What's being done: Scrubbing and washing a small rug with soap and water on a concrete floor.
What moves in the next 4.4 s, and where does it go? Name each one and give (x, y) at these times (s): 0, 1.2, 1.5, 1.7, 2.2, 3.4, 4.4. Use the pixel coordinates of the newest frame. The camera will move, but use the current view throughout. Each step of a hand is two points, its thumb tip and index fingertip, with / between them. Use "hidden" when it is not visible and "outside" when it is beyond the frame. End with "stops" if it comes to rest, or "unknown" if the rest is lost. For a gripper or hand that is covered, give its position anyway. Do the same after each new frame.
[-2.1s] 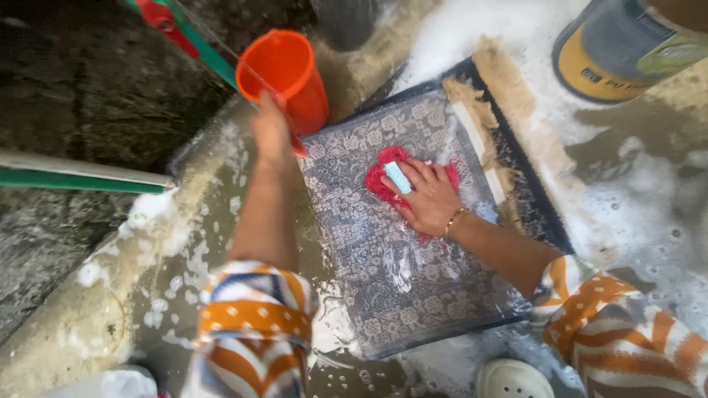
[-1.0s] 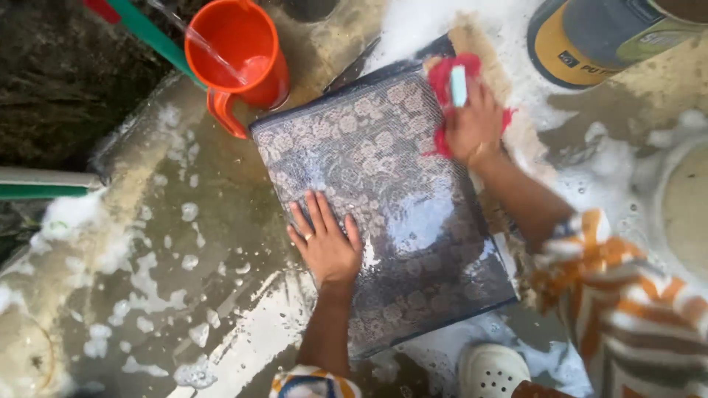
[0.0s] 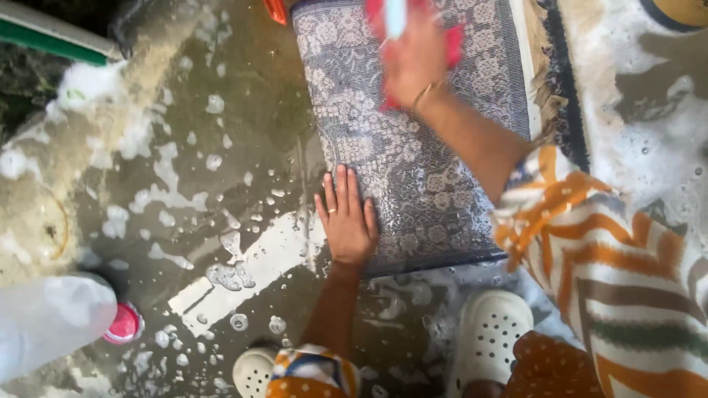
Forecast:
red scrubbing cloth with light blue soap bar: (404, 31) (529, 21) (531, 14) (534, 146) (489, 48) (370, 29) (486, 105)
left hand: (366, 202)/(348, 173) (447, 165)/(438, 124) (449, 165)/(442, 124) (454, 173)/(448, 128) (401, 159)/(382, 120) (381, 191)/(357, 162) (423, 163)/(412, 121)
right hand: (386, 51)/(393, 48) (493, 39)/outside (500, 31)/outside (501, 165)/(516, 122) (464, 72)/(462, 21) (362, 62)/(339, 19) (465, 126)/(466, 83)

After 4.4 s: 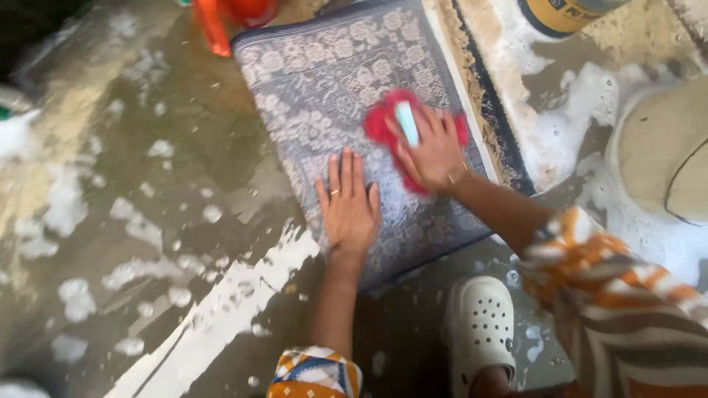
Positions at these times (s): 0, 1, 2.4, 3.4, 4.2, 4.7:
orange plastic jug: (238, 13) (238, 13) (219, 133) (338, 28) outside outside
red scrubbing cloth with light blue soap bar: (409, 130) (411, 167) (308, 133) (419, 104) (373, 34) (464, 167)
left hand: (375, 189)/(354, 157) (361, 181)/(340, 154) (242, 157)/(191, 148) (343, 70)/(313, 63) (196, 32)/(180, 62) (404, 151)/(392, 125)
right hand: (398, 151)/(388, 118) (400, 196)/(393, 165) (303, 171)/(295, 152) (405, 131)/(406, 123) (353, 45)/(351, 18) (448, 190)/(444, 157)

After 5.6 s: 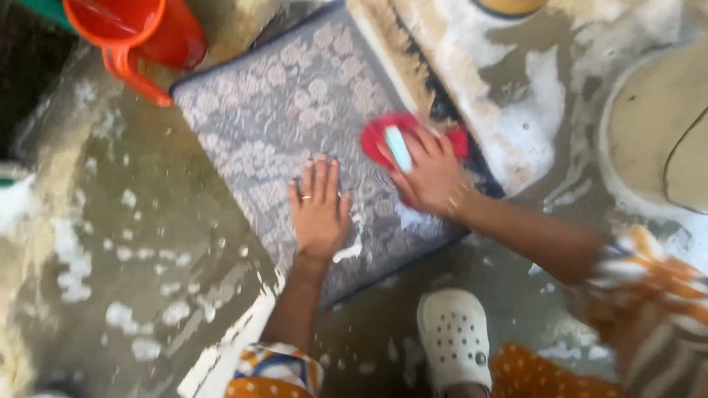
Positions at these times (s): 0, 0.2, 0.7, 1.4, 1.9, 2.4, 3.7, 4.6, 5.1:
small dark floral rug with fringe: (321, 149) (321, 149) (321, 149) (321, 149) (321, 149) (337, 143) (266, 241) (275, 203) (275, 203)
red scrubbing cloth with light blue soap bar: (407, 149) (418, 200) (440, 183) (471, 160) (489, 143) (473, 201) (201, 280) (304, 169) (362, 227)
left hand: (349, 194)/(330, 162) (317, 221)/(297, 193) (305, 234)/(280, 213) (380, 173)/(360, 154) (442, 157)/(431, 143) (428, 123)/(399, 132) (130, 351)/(103, 348) (195, 341)/(136, 311) (207, 309)/(181, 285)
right hand: (392, 178)/(381, 144) (412, 218)/(389, 194) unknown

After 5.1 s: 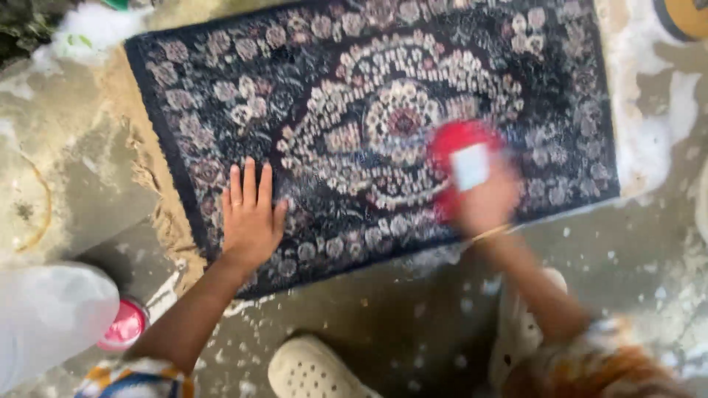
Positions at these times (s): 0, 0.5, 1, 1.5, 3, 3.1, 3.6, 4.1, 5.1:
red scrubbing cloth with light blue soap bar: (465, 164) (320, 146) (523, 9) (402, 4) outside outside (571, 147) outside (491, 171)
left hand: (282, 202)/(264, 166) (296, 198)/(246, 168) (329, 216)/(252, 162) (394, 133)/(316, 86) (461, 104)/(438, 74) (465, 105)/(442, 73) (445, 122)/(429, 87) (438, 117)/(421, 82) (281, 217)/(262, 186)
right hand: (458, 173)/(469, 169) (329, 178)/(329, 167) (510, 24)/outside (402, 12)/(403, 5) outside (532, 18)/(541, 7) (562, 160)/(559, 125) outside (476, 180)/(487, 185)

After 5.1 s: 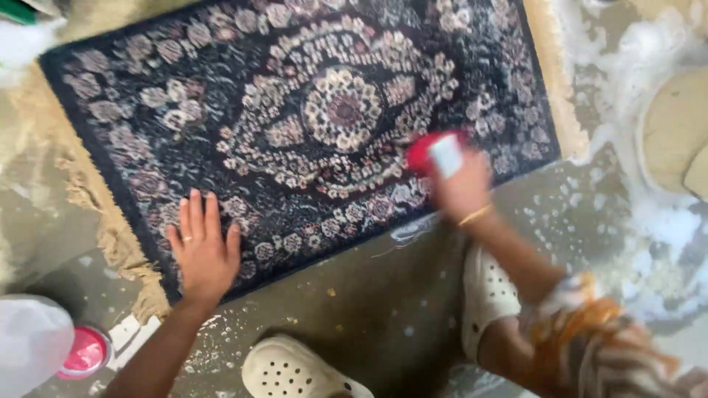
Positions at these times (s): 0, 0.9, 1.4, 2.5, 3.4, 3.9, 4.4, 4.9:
red scrubbing cloth with light blue soap bar: (440, 155) (327, 194) (256, 251) (70, 114) (273, 240) (319, 136) (99, 41) (332, 142)
left hand: (232, 226)/(207, 195) (155, 234)/(147, 209) (94, 257)/(121, 227) (227, 278)/(147, 245) (155, 250)/(146, 218) (207, 180)/(157, 162) (196, 177)/(143, 161) (200, 157)/(152, 138)
right hand: (427, 165)/(439, 169) (327, 208)/(343, 200) (245, 267)/(259, 255) (60, 134)/(43, 123) (271, 253)/(278, 245) (300, 146)/(298, 129) (76, 61)/(54, 39) (313, 163)/(302, 143)

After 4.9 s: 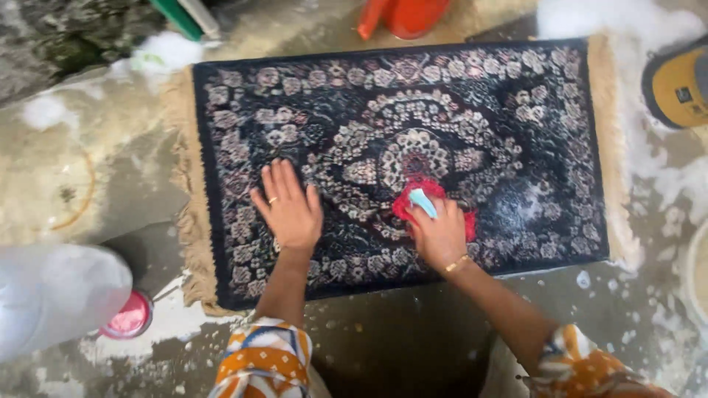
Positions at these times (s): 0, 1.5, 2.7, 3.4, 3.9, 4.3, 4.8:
red scrubbing cloth with light blue soap bar: (429, 208) (422, 68) (532, 75) (559, 144) (561, 68) (568, 230) (530, 119)
left hand: (320, 186)/(293, 161) (436, 135)/(418, 108) (478, 135)/(467, 105) (509, 169)/(513, 140) (507, 166)/(511, 135) (492, 187)/(500, 158) (473, 204)/(472, 173)
right hand: (406, 220)/(404, 201) (407, 81)/(403, 65) (516, 82)/(526, 61) (542, 139)/(551, 124) (546, 71)/(554, 55) (545, 237)/(551, 225) (513, 122)/(517, 106)

